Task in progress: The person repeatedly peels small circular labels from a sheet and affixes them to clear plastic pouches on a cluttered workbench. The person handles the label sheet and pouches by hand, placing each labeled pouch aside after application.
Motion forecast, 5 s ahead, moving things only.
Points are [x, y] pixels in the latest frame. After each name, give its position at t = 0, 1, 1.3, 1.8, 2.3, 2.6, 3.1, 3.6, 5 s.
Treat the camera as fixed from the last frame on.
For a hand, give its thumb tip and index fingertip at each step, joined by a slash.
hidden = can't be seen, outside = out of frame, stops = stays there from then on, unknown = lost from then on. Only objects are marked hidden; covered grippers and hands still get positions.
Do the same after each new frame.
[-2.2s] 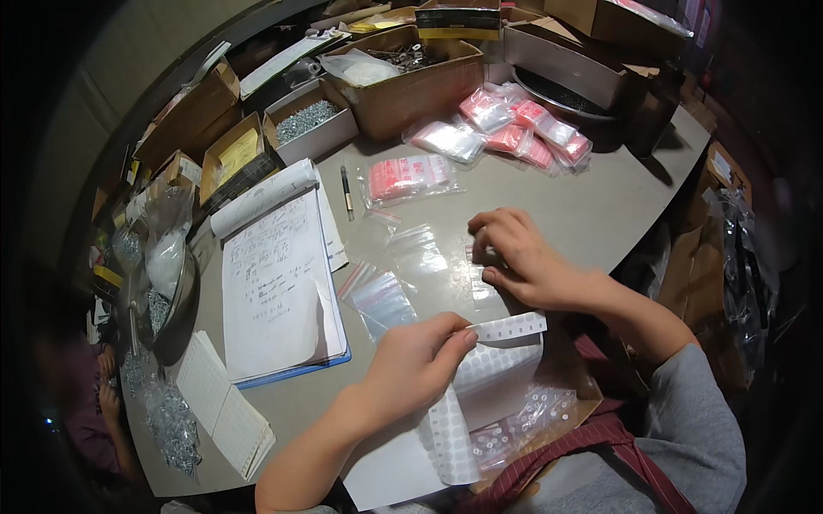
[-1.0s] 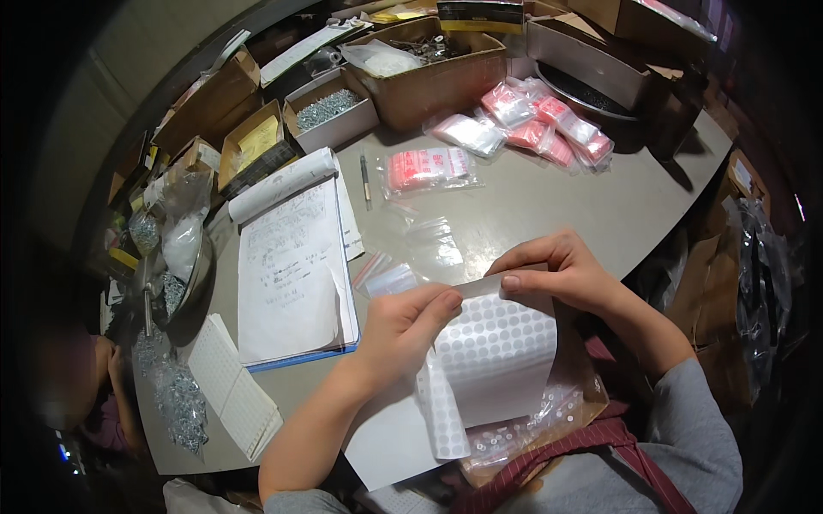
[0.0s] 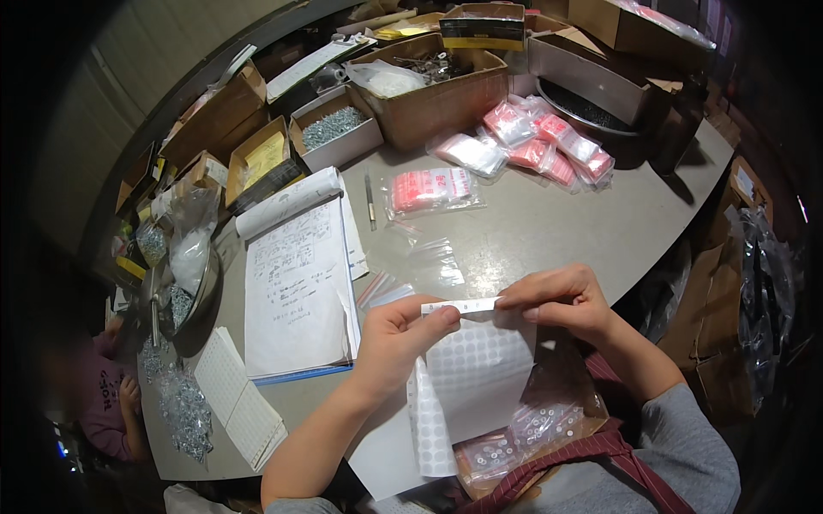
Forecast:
sheet of small round labels: [473, 368] [489, 374] [490, 379] [491, 377] [493, 379] [493, 377] [487, 376] [508, 372] [515, 364]
clear plastic pouch: [435, 265] [435, 265] [435, 265] [435, 265] [435, 265] [435, 265] [435, 265] [427, 264] [452, 242]
left hand: [453, 308]/[459, 306] [470, 329]/[474, 324] [477, 335]/[477, 328] [471, 330]/[473, 335] [477, 336]/[477, 336] [471, 327]/[468, 339] [464, 319]/[458, 343] [485, 337]/[476, 341] [490, 336]/[482, 338]
right hand: [536, 322]/[503, 305] [504, 324]/[482, 307] [505, 326]/[488, 318] [507, 331]/[490, 318] [503, 333]/[495, 317] [503, 333]/[490, 313] [498, 325]/[486, 310] [448, 276]/[453, 269] [450, 249]/[452, 243]

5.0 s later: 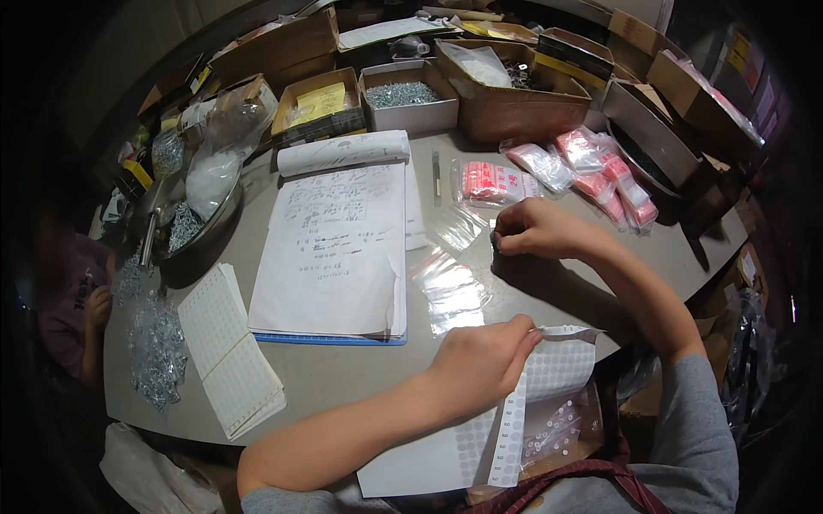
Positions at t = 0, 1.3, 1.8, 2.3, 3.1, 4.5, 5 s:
sheet of small round labels: [553, 373] [550, 374] [550, 390] [547, 383] [549, 388] [546, 376] [543, 376]
clear plastic pouch: [507, 243] hidden [530, 235] [530, 235] [530, 235] hidden hidden
clear plastic pouch: hidden [449, 277] [517, 275] [554, 279] [543, 274] [560, 267] [567, 243]
left hand: [536, 340]/[524, 341] [539, 343]/[522, 347] [537, 358]/[520, 358] [526, 341]/[519, 339] [528, 347]/[516, 346] [520, 341]/[516, 337] [517, 337]/[513, 330]
right hand: [504, 248]/[502, 244] [465, 218]/[467, 205] [550, 328]/[531, 300] [584, 325]/[573, 307] [553, 290]/[555, 279] [563, 266]/[561, 243] [572, 310]/[571, 282]

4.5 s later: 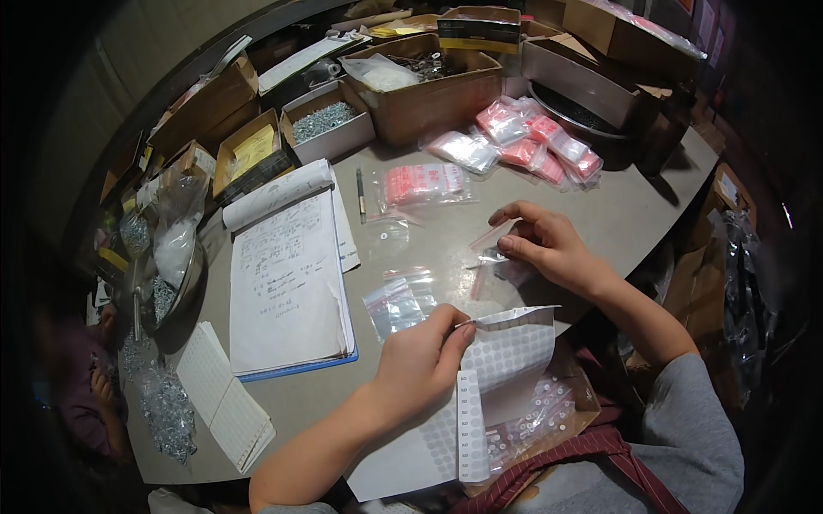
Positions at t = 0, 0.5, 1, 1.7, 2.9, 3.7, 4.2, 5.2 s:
sheet of small round labels: [505, 360] [503, 361] [496, 364] [511, 357] [514, 374] [514, 381] [517, 391] [512, 378]
clear plastic pouch: [502, 247] [504, 224] stops
clear plastic pouch: [487, 279] [487, 279] [487, 279] [460, 243] hidden hidden [466, 236] [466, 236]
clear plastic pouch: hidden hidden [409, 294] [409, 294] [413, 299] [394, 264] [403, 292] [476, 288]
clear plastic pouch: [392, 308] [392, 308] [392, 308] [392, 308] [392, 308] [401, 315] [407, 320] [419, 307]
left hand: [469, 332]/[467, 328] [466, 328]/[463, 322] [467, 326]/[469, 325] [468, 328]/[473, 326] [487, 342]/[482, 339] [488, 348]/[484, 344] [491, 362]/[488, 356] [472, 339]/[470, 339]
right hand: [503, 246]/[498, 223] [517, 288]/[503, 262] [497, 329]/[483, 307] [469, 252]/[467, 238] [441, 278]/[449, 260] [413, 267]/[407, 256] [445, 331]/[416, 313] [532, 331]/[525, 309]

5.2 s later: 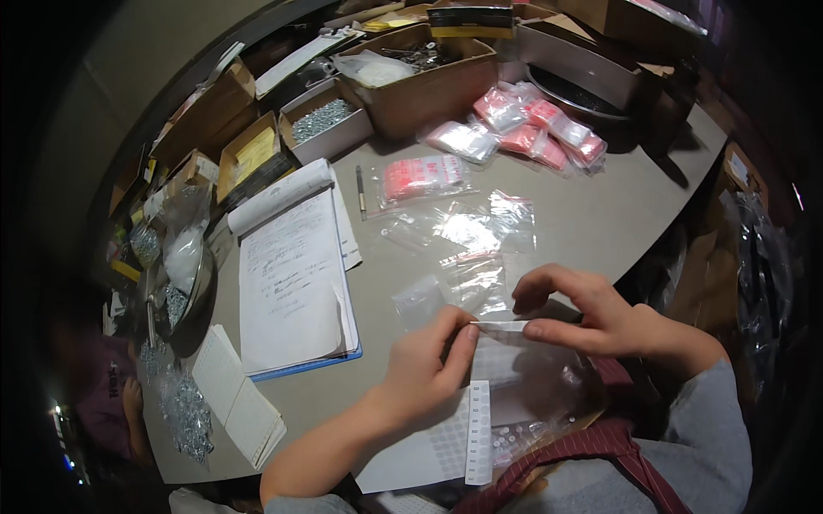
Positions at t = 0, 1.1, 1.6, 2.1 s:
clear plastic pouch: [476, 280] [476, 280] [465, 279] [482, 263]
left hand: [473, 333]/[472, 333] [470, 331]/[466, 332] [471, 337]/[471, 322] [467, 337]/[465, 309]
right hand: [533, 324]/[526, 302] [552, 335]/[548, 324] [481, 278]/[481, 266] [502, 246]/[515, 230]

